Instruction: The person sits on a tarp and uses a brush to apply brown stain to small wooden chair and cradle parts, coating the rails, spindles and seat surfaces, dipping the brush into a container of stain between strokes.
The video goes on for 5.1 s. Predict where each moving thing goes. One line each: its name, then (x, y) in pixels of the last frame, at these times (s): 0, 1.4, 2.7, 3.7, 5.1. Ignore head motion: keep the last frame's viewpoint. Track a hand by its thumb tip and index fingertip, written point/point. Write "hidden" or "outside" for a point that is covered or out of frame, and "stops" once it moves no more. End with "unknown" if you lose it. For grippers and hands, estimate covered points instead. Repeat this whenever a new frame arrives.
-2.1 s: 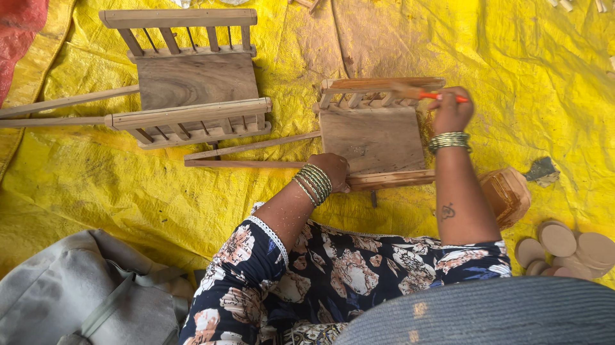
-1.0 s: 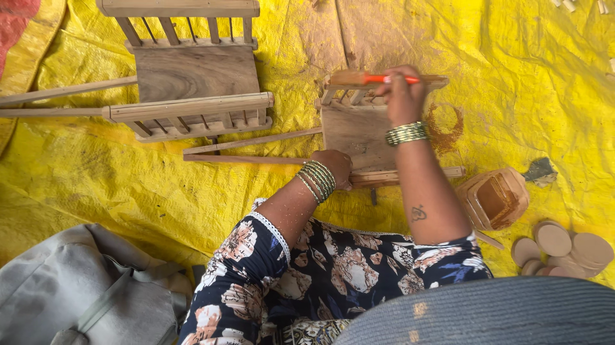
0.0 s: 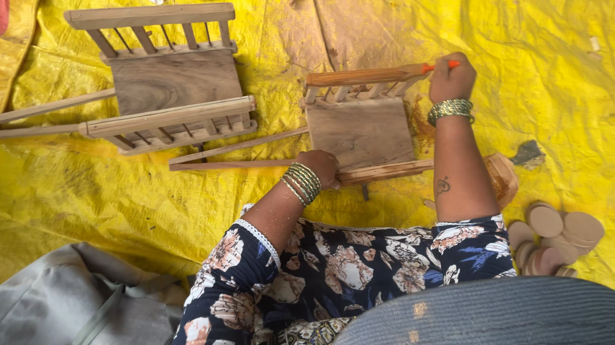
orange-handled paintbrush: (428, 68) (461, 76) (354, 114) (345, 110) (331, 118)
right hand: (441, 54)/(438, 59) (480, 64)/(472, 65) (369, 117)/(365, 114) (355, 123)/(354, 115) (341, 133)/(341, 122)

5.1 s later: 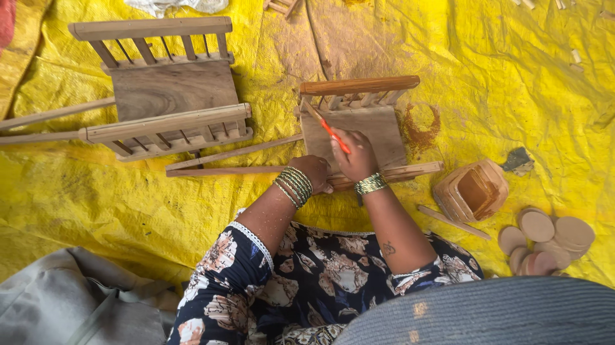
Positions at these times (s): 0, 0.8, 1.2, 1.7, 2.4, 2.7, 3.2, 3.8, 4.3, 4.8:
orange-handled paintbrush: (326, 127) (339, 129) (362, 116) (377, 113) (374, 113) (386, 113) (394, 116) (375, 117) (336, 126) (345, 121)
left hand: (332, 192)/(325, 176) (334, 195)/(327, 181) (334, 191)/(325, 175) (330, 192)/(324, 178) (331, 194)/(324, 179) (330, 194)/(324, 180) (323, 197)/(319, 179) (309, 198)/(305, 180) stops
right hand: (335, 141)/(336, 130) (343, 139)/(345, 128) (362, 126)/(364, 118) (377, 118)/(380, 109) (374, 123)/(377, 112) (383, 128)/(388, 110) (391, 124)/(396, 114) (373, 125)/(380, 114) (341, 135)/(340, 126) (348, 134)/(348, 122)

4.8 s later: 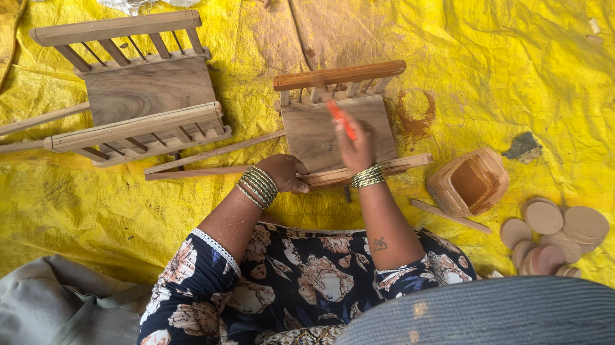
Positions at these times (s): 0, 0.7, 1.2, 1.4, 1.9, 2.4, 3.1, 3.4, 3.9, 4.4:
orange-handled paintbrush: (336, 112) (326, 117) (366, 103) (326, 115) (354, 110) (390, 98) (363, 106) (362, 103) (352, 107) (347, 106)
right hand: (339, 125)/(340, 113) (335, 129)/(333, 118) (367, 114)/(369, 103) (339, 128)/(339, 115) (356, 119)/(356, 109) (390, 111)/(393, 100) (362, 117)/(367, 104) (367, 115)/(370, 103) (358, 118)/(359, 108) (353, 120)/(354, 108)

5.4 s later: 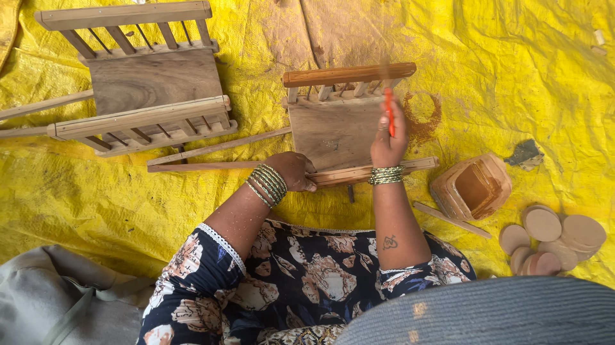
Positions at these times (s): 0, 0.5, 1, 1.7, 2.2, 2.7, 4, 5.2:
orange-handled paintbrush: (389, 101) (347, 116) (393, 105) (416, 98) (434, 105) (446, 83) (296, 86) (289, 67)
left hand: (313, 191)/(310, 172) (312, 191)/(310, 172) (312, 192)/(309, 172) (309, 195)/(305, 176) (306, 195)/(303, 176) (309, 196)/(306, 177) (339, 190)/(332, 175) (342, 179)/(337, 171)
right hand: (383, 117)/(393, 100) (355, 129)/(352, 117) (391, 112)/(395, 97) (424, 100)/(423, 93) (441, 112)/(439, 104) (454, 87)/(452, 84) (302, 101)/(304, 92) (285, 69)/(292, 66)

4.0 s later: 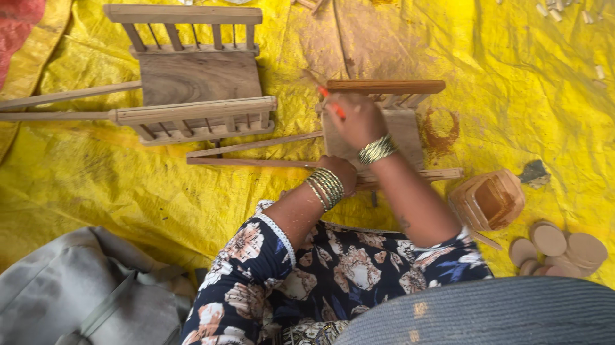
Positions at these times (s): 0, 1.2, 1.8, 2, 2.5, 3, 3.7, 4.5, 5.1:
orange-handled paintbrush: (325, 94) (319, 76) (337, 86) (341, 97) (369, 107) (423, 110) (454, 107) (462, 101) (419, 71)
left hand: (353, 197)/(346, 181) (357, 186)/(352, 178) (356, 184)/(352, 178) (357, 184)/(353, 179) (359, 193)/(351, 178) (347, 195)/(339, 179) (340, 198)/(333, 183) (337, 201)/(332, 186) (343, 200)/(336, 185)
right hand: (329, 108)/(332, 100) (316, 77)/(322, 75) (332, 81)/(338, 83) (339, 102)/(342, 100) (375, 120)/(376, 116) (425, 121)/(427, 116) (481, 114)/(474, 109) (476, 98)/(476, 95) (426, 69)/(433, 62)

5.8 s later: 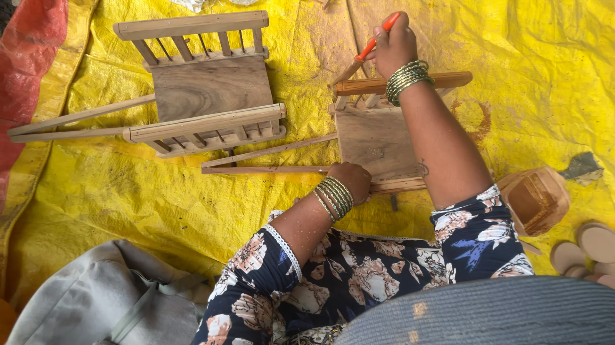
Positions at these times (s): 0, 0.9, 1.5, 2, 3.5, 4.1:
orange-handled paintbrush: (365, 52) (538, 99) (516, 201) (528, 203) (521, 207) (535, 212)
left hand: (368, 199)/(360, 186) (365, 201)/(356, 184) (334, 182)/(333, 166) (337, 178)/(339, 162) unknown
right hand: (375, 22)/(385, 20) (598, 73)/(572, 79) (532, 193)/(542, 194) (547, 196)/(555, 203) (546, 203)/(552, 204) (547, 209)/(556, 211)

